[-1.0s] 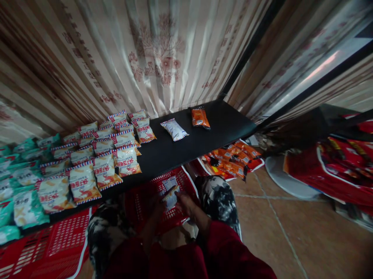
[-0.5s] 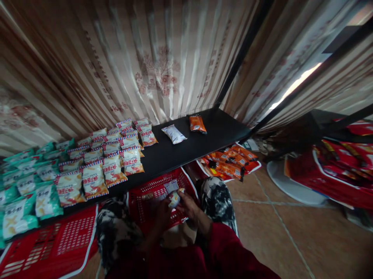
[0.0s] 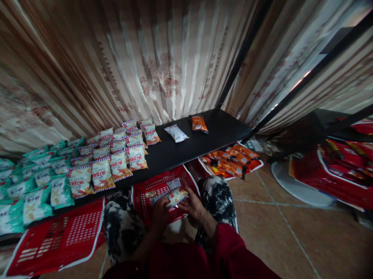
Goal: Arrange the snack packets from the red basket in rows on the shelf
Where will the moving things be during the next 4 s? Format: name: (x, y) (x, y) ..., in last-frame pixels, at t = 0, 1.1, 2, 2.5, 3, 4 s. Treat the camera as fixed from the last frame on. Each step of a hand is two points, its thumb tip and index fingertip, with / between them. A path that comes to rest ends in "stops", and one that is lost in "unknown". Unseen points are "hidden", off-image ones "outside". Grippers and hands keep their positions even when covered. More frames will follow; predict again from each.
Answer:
cream snack packet with red print and striped ends: (177, 198) (169, 199) (176, 194) (174, 192) (177, 189) (177, 189)
left hand: (167, 208)/(170, 204) (159, 200)/(162, 198) (165, 190)/(164, 189) (164, 182)/(164, 185) (175, 187)/(174, 187) (174, 188)/(173, 187)

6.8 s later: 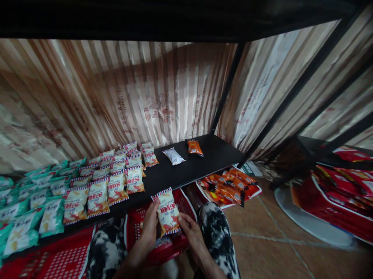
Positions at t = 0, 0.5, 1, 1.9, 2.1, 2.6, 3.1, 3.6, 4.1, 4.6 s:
cream snack packet with red print and striped ends: (167, 212) (161, 213) (165, 211) (166, 193) (163, 187) (160, 172) (157, 166) (154, 163) (152, 162) (152, 161)
left hand: (160, 201)/(162, 201) (151, 199)/(155, 200) (155, 198)/(159, 201) (163, 203)/(162, 204) (161, 199)/(160, 199) (156, 194)/(156, 184) (156, 185)/(156, 177) stops
right hand: (179, 217)/(176, 216) (173, 221)/(171, 217) (173, 219)/(171, 216) (171, 201)/(169, 200) (168, 193)/(167, 193) (163, 178)/(163, 177) (161, 172)/(160, 171) (159, 168)/(158, 168) (158, 168)/(158, 161) (158, 168)/(158, 160)

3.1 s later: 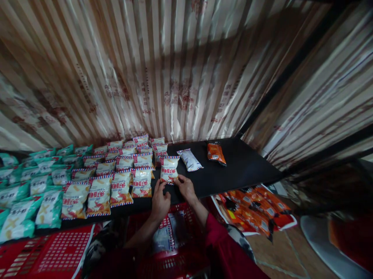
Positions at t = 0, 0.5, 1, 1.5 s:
cream snack packet with red print and striped ends: (169, 170) (166, 165) (164, 164) (164, 163)
right hand: (174, 179)/(173, 176) (172, 173)/(170, 171) (171, 172)/(171, 163) (170, 173)/(171, 163)

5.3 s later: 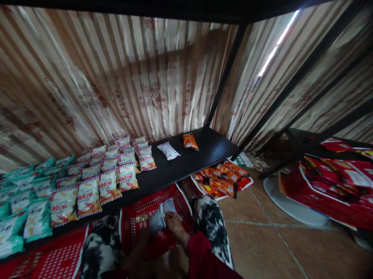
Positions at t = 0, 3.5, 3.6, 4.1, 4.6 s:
cream snack packet with red print and striped ends: (159, 219) (174, 214) (173, 213) (166, 218) (162, 214)
right hand: (164, 219)/(166, 221) (172, 214)/(173, 212) (172, 215)/(173, 211) (175, 213)/(172, 212) unknown

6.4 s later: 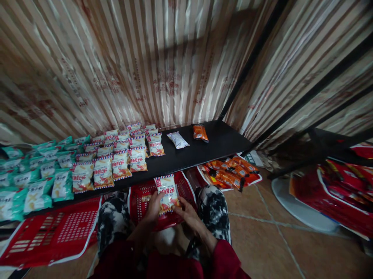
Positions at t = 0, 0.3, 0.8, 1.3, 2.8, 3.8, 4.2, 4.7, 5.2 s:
cream snack packet with red print and striped ends: (167, 193) (169, 195) (170, 186) (167, 182) (165, 161) (157, 155) stops
right hand: (173, 206)/(172, 197) (174, 200)/(170, 196) (172, 192)/(172, 189) (170, 188)/(170, 184) (166, 166)/(167, 165) (159, 160)/(159, 158) (159, 160)/(163, 152) (160, 159)/(163, 152) (167, 148)/(166, 146)

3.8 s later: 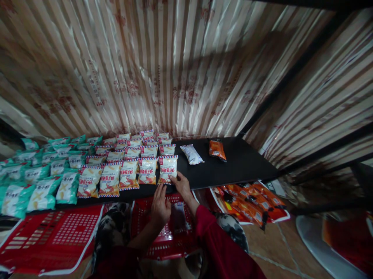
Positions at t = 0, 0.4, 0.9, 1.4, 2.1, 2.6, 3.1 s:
left hand: (164, 200)/(166, 186) (164, 200)/(166, 186) (163, 198)/(167, 186) (167, 187)/(173, 178) (166, 181)/(173, 173) stops
right hand: (171, 175)/(170, 172) (170, 176)/(174, 166) (171, 174)/(175, 166) (181, 164)/(179, 160) (179, 160)/(175, 157) (182, 152)/(177, 151) unknown

